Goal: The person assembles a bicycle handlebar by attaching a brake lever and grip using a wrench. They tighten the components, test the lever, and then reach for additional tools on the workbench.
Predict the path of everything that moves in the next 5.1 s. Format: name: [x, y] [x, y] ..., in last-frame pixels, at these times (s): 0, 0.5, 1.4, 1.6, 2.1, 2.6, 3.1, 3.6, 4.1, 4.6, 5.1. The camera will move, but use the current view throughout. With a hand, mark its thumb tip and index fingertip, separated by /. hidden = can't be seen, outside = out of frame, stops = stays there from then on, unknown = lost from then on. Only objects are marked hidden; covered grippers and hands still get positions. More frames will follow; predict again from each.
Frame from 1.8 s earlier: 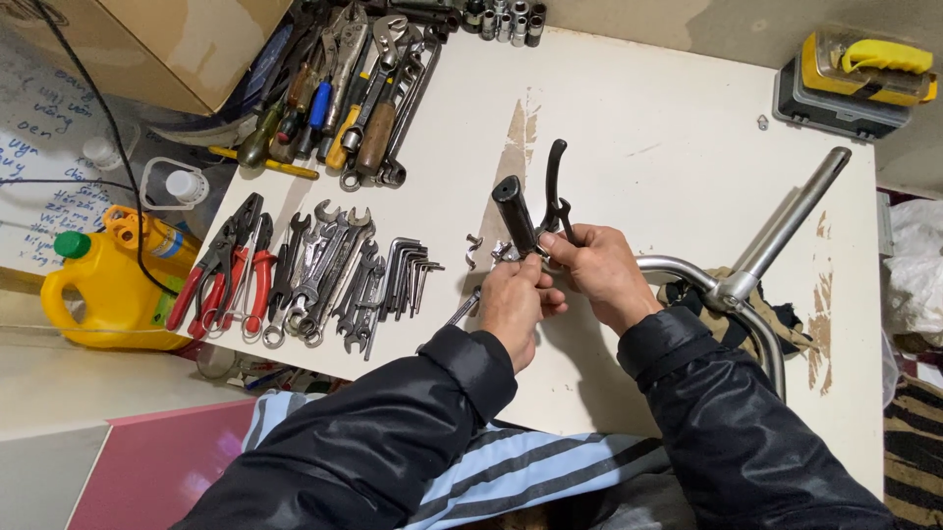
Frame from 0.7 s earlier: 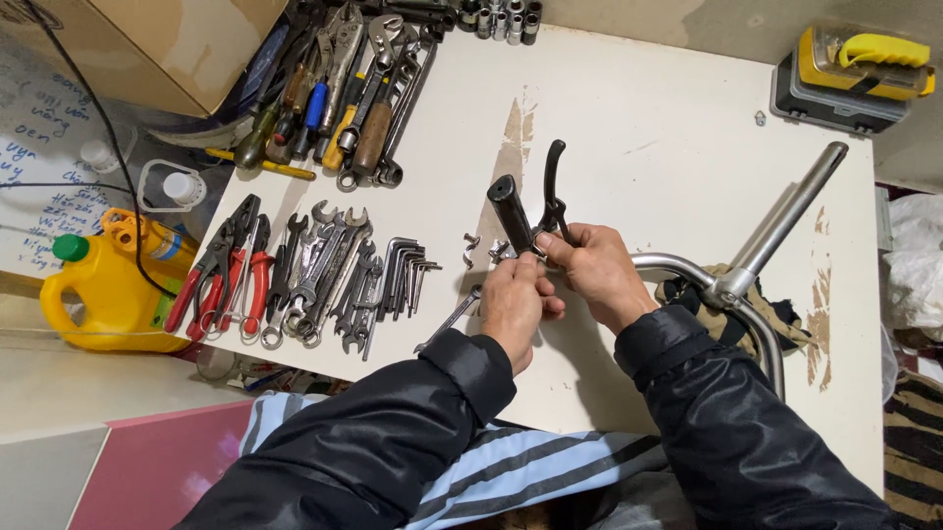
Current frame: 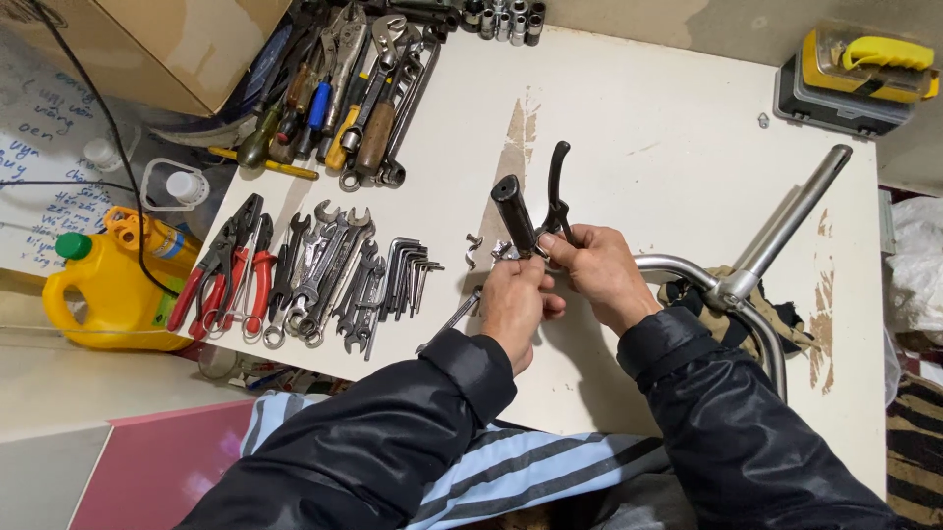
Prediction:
black brake lever: [556, 200] [558, 202] [557, 203] [558, 202] [558, 202] [559, 202] [558, 202] [556, 202] [559, 200] [537, 217] [541, 220]
small dark open-end wrench: [566, 222] [568, 224] [567, 225] [567, 224] [566, 224] [567, 224] [566, 224] [565, 224] [569, 224] [576, 225] [595, 219]
left hand: [537, 257]/[539, 266] [533, 259]/[539, 268] [526, 258]/[544, 274] [535, 260]/[541, 269] [527, 259]/[543, 274] [523, 259]/[542, 274] [540, 263]/[541, 271] [530, 260]/[542, 272] [531, 260]/[538, 272] [529, 264]/[534, 271] [481, 257]/[481, 266]
right hand: [536, 235]/[544, 254] [537, 238]/[545, 256] [538, 238]/[546, 253] [535, 240]/[544, 256] [537, 239]/[545, 256] [540, 239]/[546, 256] [538, 239]/[545, 256] [539, 240]/[547, 257] [546, 237]/[552, 254] [553, 234]/[552, 252] [569, 235]/[570, 244]

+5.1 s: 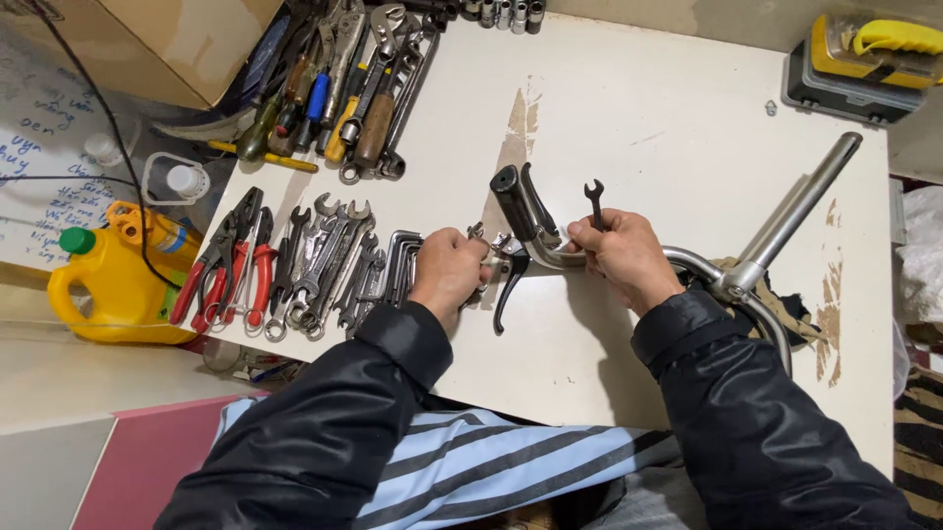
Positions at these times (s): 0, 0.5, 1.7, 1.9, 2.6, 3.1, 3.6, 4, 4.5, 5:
chrome bicycle handlebar with stem and black grips: [729, 283] [729, 283] [729, 283] [734, 272] [738, 291] [729, 288] [720, 281] [729, 287] [738, 291] [745, 293]
black brake lever: [539, 211] [539, 211] [539, 211] [539, 211] hidden hidden [464, 216] [456, 227] stops
small dark open-end wrench: [597, 211] [629, 187] [635, 179] hidden hidden hidden hidden hidden [634, 303] [634, 314]
left hand: [481, 250]/[481, 259] [490, 272]/[480, 278] [525, 249]/[500, 226] [534, 211]/[526, 222] [630, 176]/[609, 185] [612, 185]/[605, 179] [599, 180]/[585, 191] [588, 186]/[570, 199] [562, 211]/[539, 207] [559, 210]/[532, 214]
right hand: [570, 227]/[571, 236] [629, 216]/[629, 208] [633, 185]/[637, 213] [644, 286]/[647, 294] [614, 261]/[621, 232] [547, 286]/[539, 278] [427, 286]/[424, 281] [484, 330]/[487, 321] [638, 310]/[635, 315] [643, 309]/[642, 306]

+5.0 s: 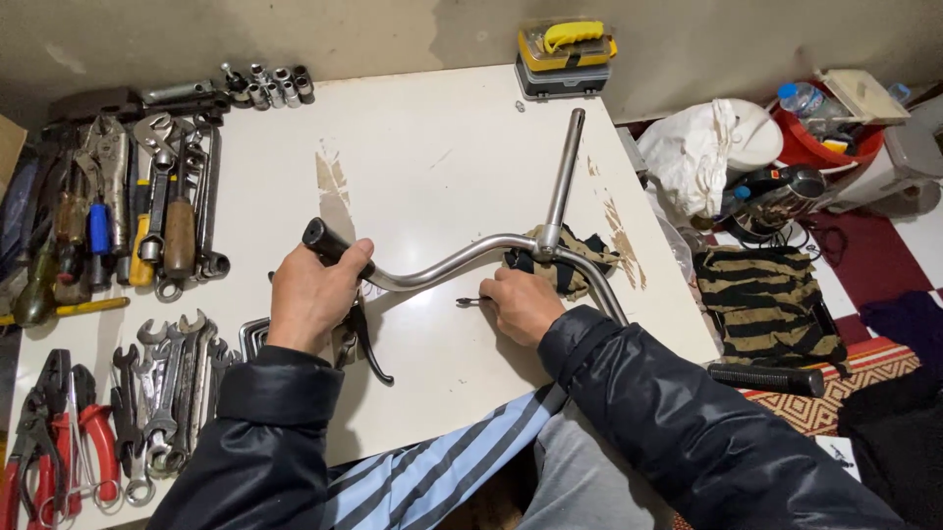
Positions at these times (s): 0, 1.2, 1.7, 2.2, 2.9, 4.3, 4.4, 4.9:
small dark open-end wrench: [476, 302] [428, 342] [365, 340] [322, 398] [320, 418] stops
left hand: [365, 245]/[350, 258] [191, 225]/[214, 224] [113, 247]/[144, 252] [17, 266]/[58, 261] [59, 387]/[72, 392] [101, 389]/[111, 380] [81, 386]/[89, 375] [122, 263]/[91, 240]
right hand: [485, 294]/[485, 292] [429, 350]/[432, 345] [370, 347]/[372, 330] [327, 398]/[333, 383] [393, 346]/[395, 344] [396, 348]/[400, 344] [399, 347]/[401, 344] [357, 355]/[342, 328]

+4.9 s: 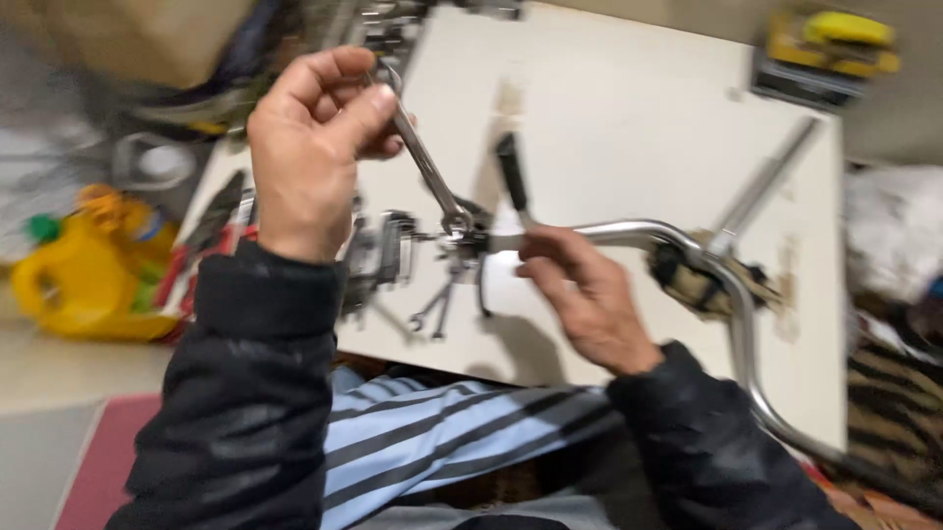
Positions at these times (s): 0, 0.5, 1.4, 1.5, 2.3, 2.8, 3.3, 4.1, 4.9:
silver combination wrench: [424, 159] [705, 275] [778, 285] [776, 284] [733, 248] [795, 264] [755, 262] [751, 266] [737, 278]
left hand: [388, 93]/[372, 62] [672, 208]/[644, 196] [571, 165]/[539, 148] [563, 167]/[539, 161] [554, 271]/[564, 261] [560, 298]/[569, 265] [596, 462]/[592, 437] [667, 200]/[647, 199] [650, 87]/[645, 79]
right hand: [531, 265]/[522, 235] [704, 287]/[726, 259] [817, 278]/[791, 286] [815, 277]/[788, 284] [725, 244]/[731, 248] [774, 266]/[761, 278] [722, 250]/[718, 267] [733, 251]/[723, 272] [718, 264]/[716, 267]

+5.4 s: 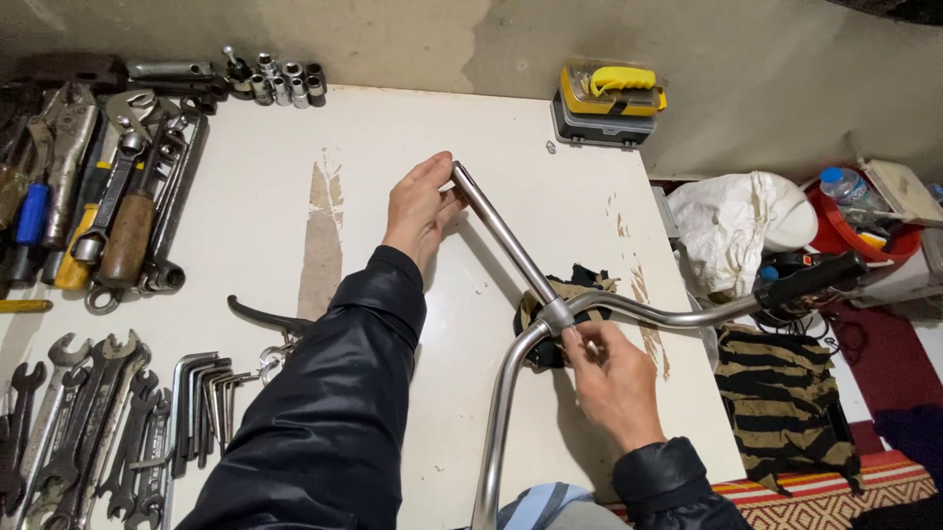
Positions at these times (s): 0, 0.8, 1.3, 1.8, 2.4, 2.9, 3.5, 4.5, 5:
chrome bicycle handlebar with stem and black grips: [557, 315] [556, 316] [556, 317] [558, 319] [579, 312] [546, 329] stops
silver combination wrench: [592, 347] [589, 342] [588, 344] hidden hidden hidden [394, 401] [384, 402] [384, 404]
left hand: [449, 159]/[450, 156] [450, 160]/[449, 161] [446, 163]/[442, 163] [447, 174]/[444, 164] [450, 171]/[451, 165] [409, 181]/[414, 171] [354, 184]/[376, 183] [365, 193]/[373, 202] [361, 190]/[377, 194]
right hand: [570, 336]/[571, 340] [565, 340]/[578, 328] [567, 337]/[577, 332] [575, 336]/[580, 333] [598, 311]/[613, 307] [552, 339]/[549, 329] [421, 405]/[394, 388] [433, 399]/[384, 387] [423, 406]/[387, 389]

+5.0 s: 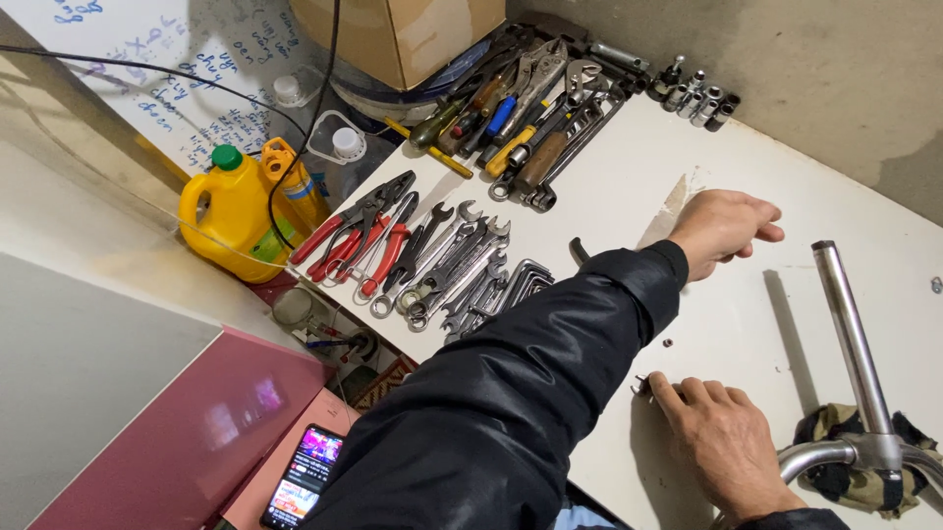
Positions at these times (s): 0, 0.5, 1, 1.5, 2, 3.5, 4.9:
left hand: [773, 214]/[777, 224] [822, 174]/[829, 223] [860, 166]/[845, 230] unknown
right hand: [678, 414]/[657, 378] [681, 417]/[658, 377] [680, 419]/[660, 377] [679, 447]/[676, 426] [668, 400]/[661, 379] [675, 409]/[675, 385] [635, 429]/[676, 381]

